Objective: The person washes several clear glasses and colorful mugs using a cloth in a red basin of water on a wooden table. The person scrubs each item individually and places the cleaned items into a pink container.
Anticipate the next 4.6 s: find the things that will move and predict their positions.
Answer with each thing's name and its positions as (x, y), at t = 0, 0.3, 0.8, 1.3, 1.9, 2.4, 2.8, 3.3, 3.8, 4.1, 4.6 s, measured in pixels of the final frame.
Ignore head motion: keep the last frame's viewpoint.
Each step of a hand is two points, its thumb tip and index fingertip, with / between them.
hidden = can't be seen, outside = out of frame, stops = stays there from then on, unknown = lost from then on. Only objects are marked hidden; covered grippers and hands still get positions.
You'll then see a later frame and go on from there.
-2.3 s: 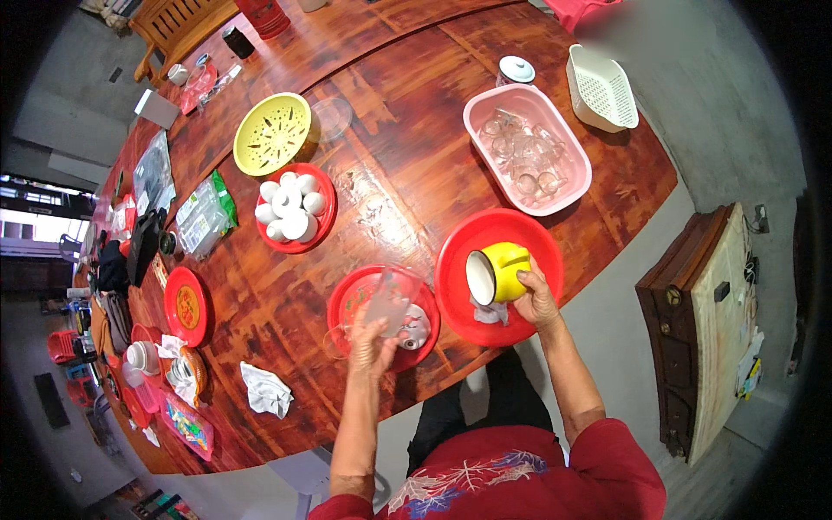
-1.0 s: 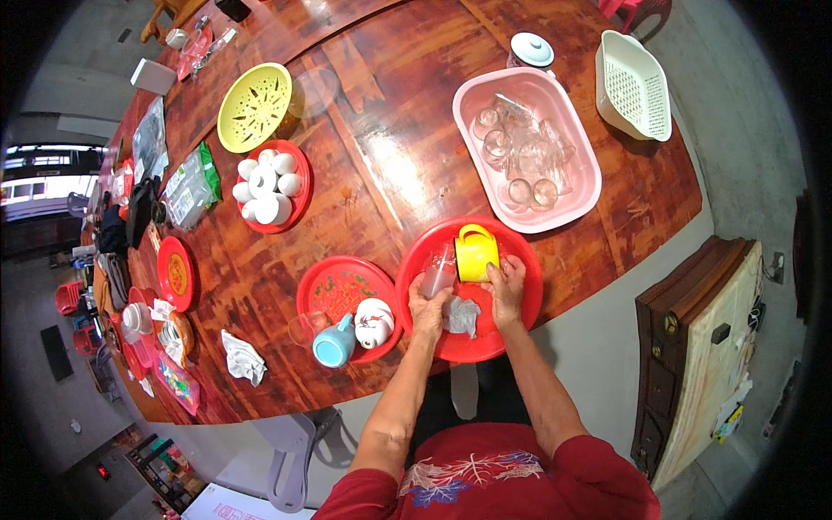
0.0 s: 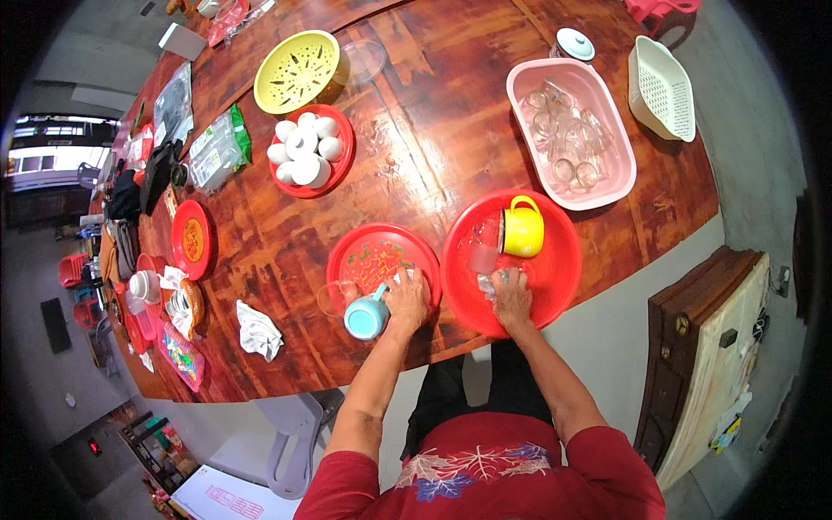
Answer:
stack of white teacups: (408, 291) (410, 293) (413, 296) (414, 303) (440, 310) (499, 291) (486, 289) (503, 287) stops
light blue mug: (367, 316) (367, 316) (367, 316) (367, 316) (367, 316) (367, 316) (367, 316) (365, 315) (374, 314) (377, 322) (468, 262)
grey dishcloth: (491, 283) (491, 284) (494, 280) (494, 281) (500, 281) (518, 270) (515, 269) hidden hidden hidden hidden
left hand: (422, 305)/(414, 274) (421, 296)/(410, 267) (419, 290)/(411, 268) (426, 307)/(414, 287) (457, 310)/(443, 292) (510, 297)/(500, 281) (510, 299)/(503, 271) (391, 319)/(349, 304) (392, 326)/(361, 303) (393, 334)/(354, 321) (476, 278)/(435, 264)
right hand: (498, 295)/(495, 279) (502, 295)/(499, 277) (503, 288)/(504, 275) (503, 292)/(502, 274) (512, 286)/(509, 274) (529, 278)/(530, 265) (526, 275)/(529, 261) (522, 284)/(523, 273) (522, 280)/(524, 271) (522, 285)/(523, 271) (520, 289)/(521, 271)

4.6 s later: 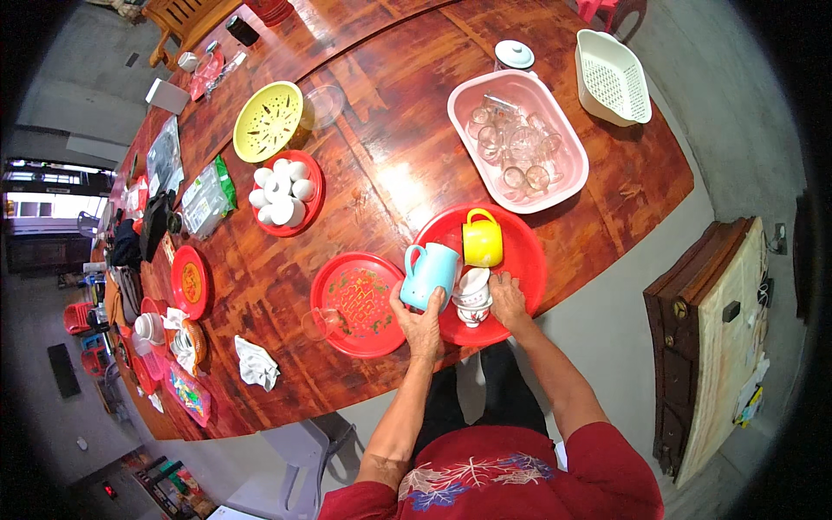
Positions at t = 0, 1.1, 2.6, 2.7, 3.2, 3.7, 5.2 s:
clear drinking glass: (324, 322) (324, 322) (484, 279) (476, 285) (479, 286) (494, 311) (517, 297)
grey dishcloth: hidden hidden (472, 301) (466, 287) (492, 266) (498, 261) (542, 306)
left hand: (438, 291)/(402, 283) (405, 294)/(367, 294) (483, 301)/(485, 295) (487, 300)/(489, 295) (485, 295)/(470, 286) (475, 294)/(471, 278) (532, 317)/(507, 284)
right hand: (496, 299)/(495, 282) (503, 292)/(499, 280) (483, 309)/(480, 289) (480, 290)/(477, 273) (498, 267)/(488, 260) (505, 261)/(496, 249) (541, 326)/(520, 316)

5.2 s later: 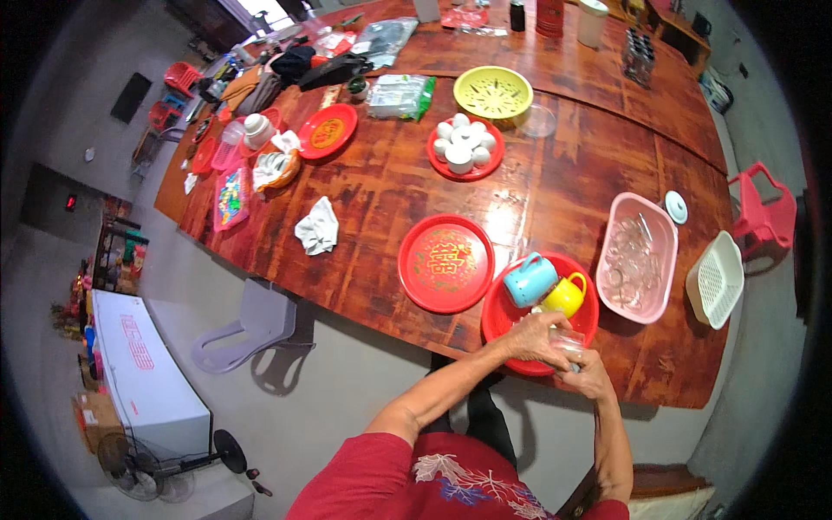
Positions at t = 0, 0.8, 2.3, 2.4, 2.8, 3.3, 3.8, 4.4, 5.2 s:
clear drinking glass: (564, 343) (575, 331) (588, 334) (591, 335) (587, 330) (555, 341) (514, 327) (508, 317) (466, 321)
grey dishcloth: (573, 364) (572, 337) (588, 336) (590, 338) (587, 333) (549, 347) hidden hidden hidden
red tray with gold pattern: (446, 263) (446, 263) (446, 263) (446, 263) (446, 263) (446, 263) (445, 263) (420, 251) (406, 259)
round red basin: (539, 313) (539, 313) (539, 313) (539, 313) (539, 313) (539, 313) (539, 313) (538, 313) (497, 317)
lavender plastic chair: (254, 328) (254, 328) (334, 401) (340, 402) (381, 417) hidden hidden hidden hidden
left hand: (562, 365)/(564, 331) (486, 354)/(484, 347) (352, 466)/(340, 459) (361, 472)/(349, 465) (396, 470)/(385, 464) (340, 369)/(337, 363) (406, 274)/(399, 266) (380, 255)/(377, 251) (450, 301)/(446, 293)
right hand: (561, 377)/(553, 358) (571, 345)/(574, 330) (585, 340)/(594, 329) (586, 344)/(595, 333) (584, 338)/(590, 327) (547, 356)/(554, 342) (501, 345)/(504, 330) (499, 331)/(498, 331) (453, 338)/(452, 331)

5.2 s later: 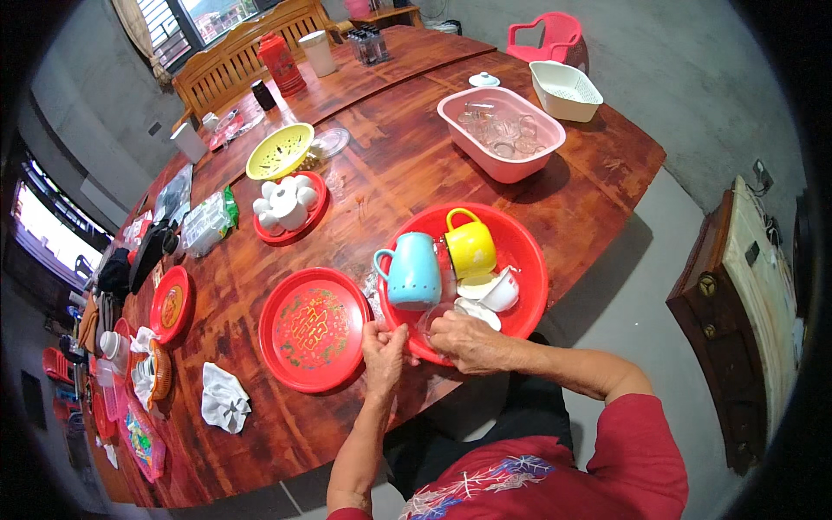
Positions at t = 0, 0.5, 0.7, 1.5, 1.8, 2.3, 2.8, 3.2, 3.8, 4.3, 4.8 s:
clear drinking glass: (439, 322) (447, 325) (478, 285) (487, 282) (490, 279) (459, 298) (447, 302) (440, 289) (448, 284) (448, 277) (446, 275)
grey dishcloth: hidden (457, 326) (489, 292) (484, 296) (489, 295) (496, 269) (484, 318) (480, 312) (451, 290) (440, 278) (455, 274)
round red basin: (460, 283) (444, 309) stops
left hand: (403, 325)/(391, 325) (369, 352)/(349, 346) (410, 352)/(402, 348) (461, 370)/(443, 325) (467, 338)/(442, 309) (429, 292)/(439, 281) (415, 293)/(437, 279) (398, 278)/(430, 270) (420, 272)/(441, 261) (430, 269)/(446, 259) (429, 272)/(435, 262)
right hand: (448, 352)/(439, 348) (469, 336)/(451, 327) (504, 301)/(483, 291) (495, 304)/(485, 294) (499, 301)/(489, 293) (505, 284)/(489, 258) (491, 305)/(491, 297) (498, 309)/(495, 301) (473, 304)/(457, 292) (462, 289)/(434, 268) (475, 277)/(459, 254)

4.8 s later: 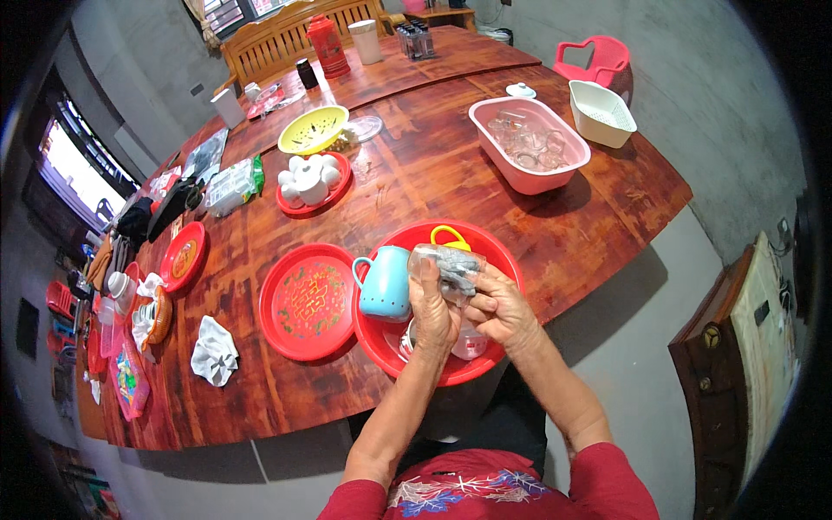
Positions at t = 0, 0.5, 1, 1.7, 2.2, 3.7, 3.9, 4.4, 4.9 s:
clear drinking glass: (442, 268) (427, 270) (408, 263) (424, 268) (412, 259) (444, 277) (436, 282) (419, 262) (443, 267)
grey dishcloth: (451, 269) (435, 281) (438, 290) (428, 268) (433, 288) (437, 234) (444, 276) (455, 245) (464, 244)
left hand: (425, 262)/(435, 254) (409, 261)/(422, 254) (389, 255)/(398, 250) (413, 261)/(402, 250) (402, 253)/(388, 243) (423, 265)/(430, 252) (400, 251)/(419, 250) (417, 241)/(411, 225) (470, 275)/(440, 247)
right hand: (470, 275)/(459, 251) (455, 306)/(442, 285) (457, 308)/(449, 287) (436, 281)/(431, 256) (455, 297)/(435, 280) (442, 234)/(430, 230) (452, 289)/(445, 260) (460, 241)/(450, 231) (471, 237)/(456, 231)

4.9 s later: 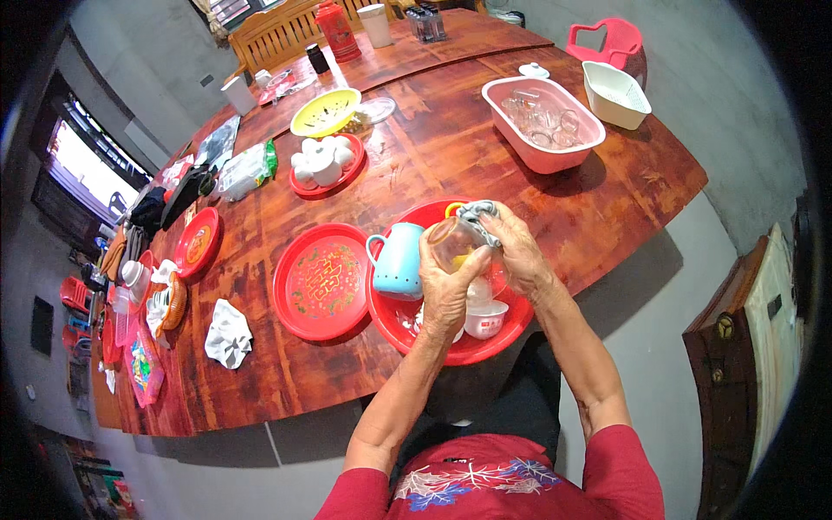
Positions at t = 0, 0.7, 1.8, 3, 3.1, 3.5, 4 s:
clear drinking glass: (458, 242) (424, 242) (437, 233) (536, 124) (535, 123) hidden hidden
grey dishcloth: (478, 220) (459, 275) hidden (498, 286) (498, 286) (498, 286) (487, 272)
left hand: (485, 250)/(454, 223) (395, 230)/(419, 229) (405, 223)/(413, 212) (424, 270)/(417, 261) (425, 277)/(418, 266) (426, 308)/(423, 295) (457, 322)/(466, 305)
right hand: (486, 212)/(471, 206) (473, 293)/(464, 262) (453, 274)/(470, 209) (519, 130)/(543, 108) (524, 131)/(549, 108) (496, 271)/(494, 261) (490, 300)/(484, 295)

